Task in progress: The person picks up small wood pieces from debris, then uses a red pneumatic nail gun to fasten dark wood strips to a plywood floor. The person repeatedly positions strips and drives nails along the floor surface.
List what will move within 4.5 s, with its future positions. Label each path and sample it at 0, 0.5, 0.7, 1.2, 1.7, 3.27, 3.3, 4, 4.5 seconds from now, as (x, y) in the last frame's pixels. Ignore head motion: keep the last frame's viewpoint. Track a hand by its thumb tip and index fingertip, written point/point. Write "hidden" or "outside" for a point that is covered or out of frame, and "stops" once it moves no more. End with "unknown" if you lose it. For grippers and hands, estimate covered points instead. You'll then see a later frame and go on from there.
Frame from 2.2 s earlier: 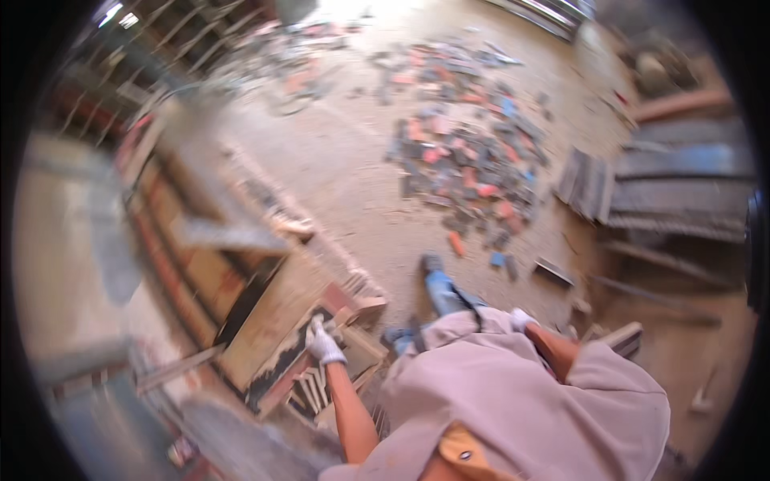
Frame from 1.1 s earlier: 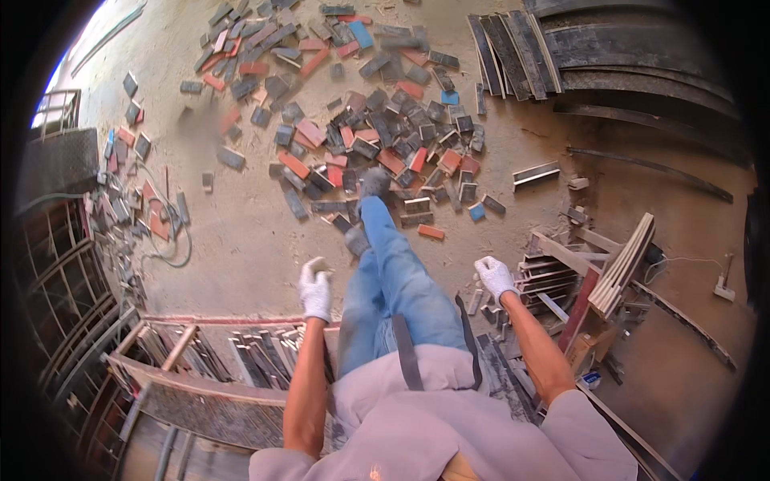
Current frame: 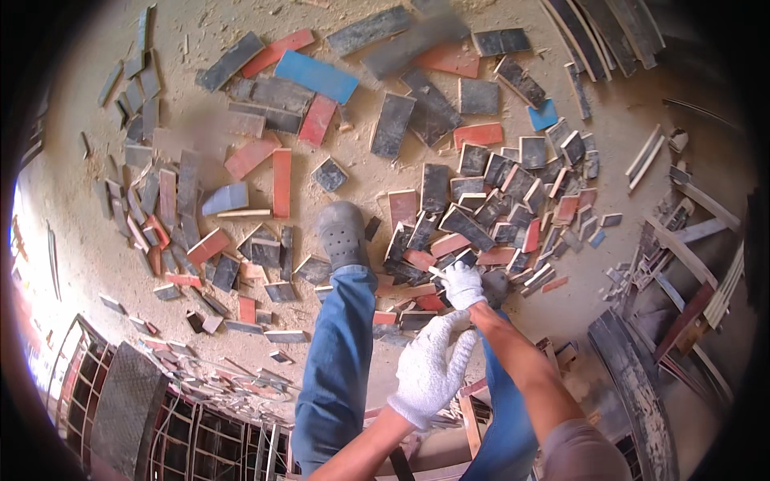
blue wood piece: (315, 76) (315, 76) (315, 76) (315, 76) (315, 76) (367, 17) (362, 21) (380, 75) (363, 133)
dark gray wood piece: (451, 265) (381, 108) (358, 137) (417, 116) (344, 87) (397, 34) (391, 37) (416, 77) (406, 160)
mottled dark wood piece: (391, 125) (391, 125) (394, 125) (401, 124) (322, 101) (388, 16) (382, 19) (400, 97) (378, 176)
dark brown wood piece: (415, 46) (415, 46) (415, 46) (415, 46) (415, 46) (415, 46) (415, 46) (376, 88) (356, 123)
left hand: (470, 336)/(463, 318) (408, 283)/(404, 265) (376, 272)/(372, 254) (389, 264)/(391, 250) (375, 256)/(366, 237) (367, 251)/(365, 233) (369, 252)/(366, 233) (357, 255)/(359, 239) (357, 247)/(321, 235)
right hand: (441, 281)/(450, 274) (374, 114)/(404, 127) (359, 157)/(383, 147) (406, 138)/(434, 119) (336, 120)/(357, 83) (396, 34)/(388, 11) (397, 30)/(387, 6) (415, 109)/(422, 68) (394, 192)/(407, 141)

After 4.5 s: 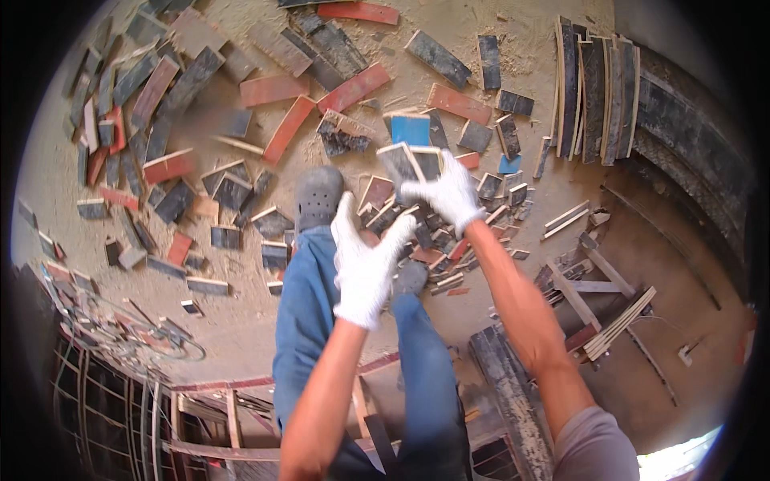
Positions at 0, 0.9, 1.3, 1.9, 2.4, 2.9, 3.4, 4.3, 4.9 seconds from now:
blue wood piece: (410, 131) outside outside outside outside outside hidden hidden hidden
dark gray wood piece: (426, 165) (373, 480) outside outside outside (279, 461) hidden hidden hidden
mottled dark wood piece: (397, 166) outside outside outside outside hidden hidden hidden hidden
dark brown wood piece: (403, 118) outside outside outside outside hidden hidden hidden hidden
black rectangular wood piece: hidden hidden hidden hidden hidden hidden hidden (145, 380) (151, 409)
left hand: (405, 223)/(355, 199) outside outside outside outside (379, 456)/(385, 451) outside/(262, 480) (184, 434)/(182, 432) (178, 433)/(179, 431)
right hand: (408, 184)/(430, 150) outside outside outside outside outside (217, 431)/(221, 433) (147, 380)/(141, 372) (156, 411)/(156, 409)

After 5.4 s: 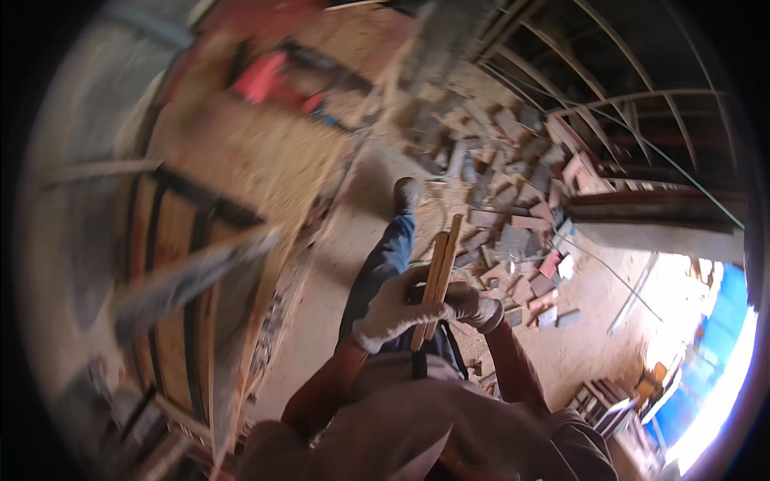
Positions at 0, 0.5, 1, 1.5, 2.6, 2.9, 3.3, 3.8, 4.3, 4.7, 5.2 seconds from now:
blue wood piece: hidden (188, 396) (207, 348) (227, 320) stops
black rectangular wood piece: (444, 274) (259, 327) (158, 262) stops
worn gray wood piece: (430, 289) (230, 369) (179, 377) (170, 380) stops
long black wood strip: (152, 300) (152, 300) (152, 300) (152, 300) (148, 289) (143, 291) (144, 294) (135, 274) (134, 257) (133, 258) (127, 250)
left hand: (443, 310)/(441, 272) (225, 412)/(208, 389) (178, 394)/(163, 386) (177, 316)/(176, 314) (146, 299)/(149, 296) (143, 303)/(145, 300) (144, 304)/(146, 301) (147, 245)/(128, 248) (160, 214)/(147, 203) (161, 214)/(148, 204) (164, 178)/(158, 173)
right hand: (439, 316)/(425, 302) (241, 382)/(261, 383) (180, 341)/(189, 341) (174, 198)/(169, 188) (160, 162)/(143, 162) (157, 168)/(135, 171) (154, 170)/(136, 171) (165, 174)/(154, 169) (187, 190)/(182, 163) stops

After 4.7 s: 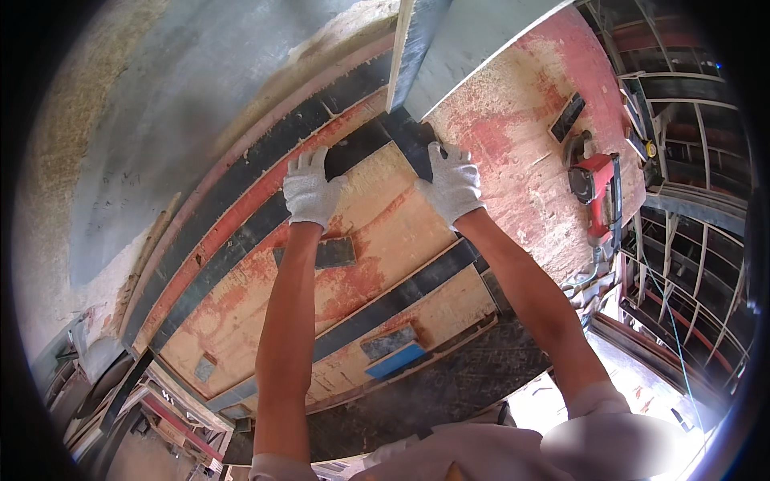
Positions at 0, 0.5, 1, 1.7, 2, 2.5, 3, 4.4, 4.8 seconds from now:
black rectangular wood piece: (319, 254) (319, 254) (319, 254) (319, 254) (319, 254) (371, 150) (385, 133) stops
left hand: (341, 179)/(321, 148) (380, 136)/(368, 116) (379, 136)/(368, 120) (387, 148)/(372, 117) (348, 232)/(328, 180) (371, 182)/(357, 152) (386, 162)/(371, 138) (391, 141)/(368, 112) (384, 140)/(367, 119)
right hand: (421, 184)/(435, 145) (417, 186)/(440, 140) (413, 186)/(436, 135) (414, 186)/(438, 143) (419, 182)/(440, 144) (415, 184)/(437, 137) (416, 186)/(441, 136) (413, 183)/(437, 134) (531, 182)/(561, 150)

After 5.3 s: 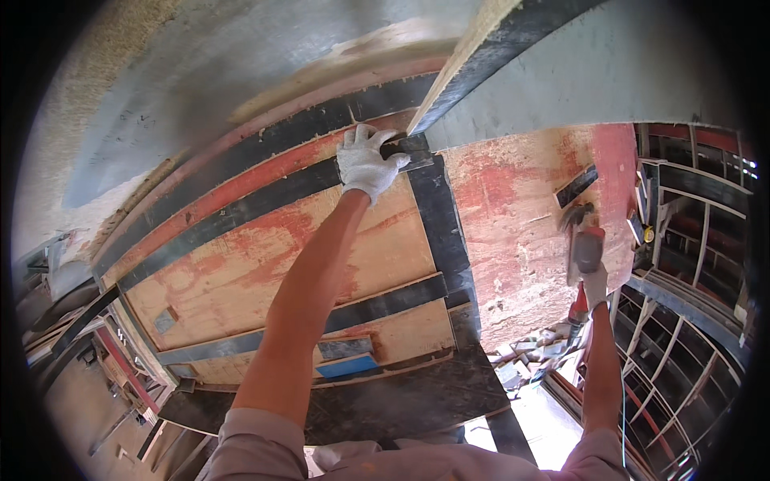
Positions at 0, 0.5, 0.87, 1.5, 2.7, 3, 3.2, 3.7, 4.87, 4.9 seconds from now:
red pneumatic nail gun: (586, 255) (511, 248) (431, 209) (435, 213) (450, 203) (463, 198) (416, 204) (417, 208) (514, 313) (513, 316)
black rectangular wood piece: (398, 154) (406, 152) (407, 154) (401, 154) (380, 162) stops
left hand: (404, 160)/(393, 134) (408, 150)/(399, 135) (406, 149)/(399, 136) (405, 150)/(396, 135) (351, 198)/(347, 151) (356, 189)/(350, 152) (356, 191)/(350, 155) (357, 191)/(348, 153) (361, 356)/(357, 331) (359, 373)/(358, 349)
right hand: (580, 266)/(584, 262) (510, 286)/(512, 265) (442, 216)/(452, 189) (441, 229)/(454, 201) (447, 233)/(460, 197) (443, 232)/(449, 238) (404, 228)/(418, 240) (403, 229)/(397, 220) (495, 319)/(487, 299) (494, 323)/(487, 303)

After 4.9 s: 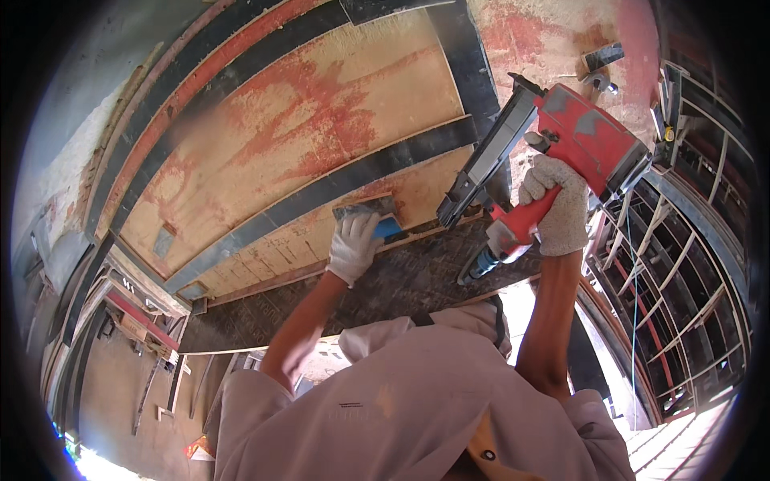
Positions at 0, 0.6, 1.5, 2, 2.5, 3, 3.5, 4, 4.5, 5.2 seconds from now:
red pneumatic nail gun: (565, 150) (541, 127) (492, 88) (482, 91) (471, 89) (480, 67) (480, 55) (504, 92) (674, 371) (676, 299)
blue wood piece: (377, 230) (406, 42) outside outside outside outside stops
dark gray wood piece: (365, 207) (365, 207) (365, 207) (365, 207) (365, 207) (365, 207) (365, 207) (365, 207) (363, 210) (474, 180)
left hand: (380, 243)/(378, 214) (408, 55)/(388, 52) outside outside outside unknown
right hand: (542, 160)/(528, 141) (517, 145)/(526, 167) (464, 89)/(468, 97) (453, 87)/(450, 86) (448, 90)/(437, 77) (444, 75)/(440, 79) (435, 56)/(425, 52) (463, 90)/(447, 82) (671, 388)/(658, 388) (669, 300)/(664, 301)

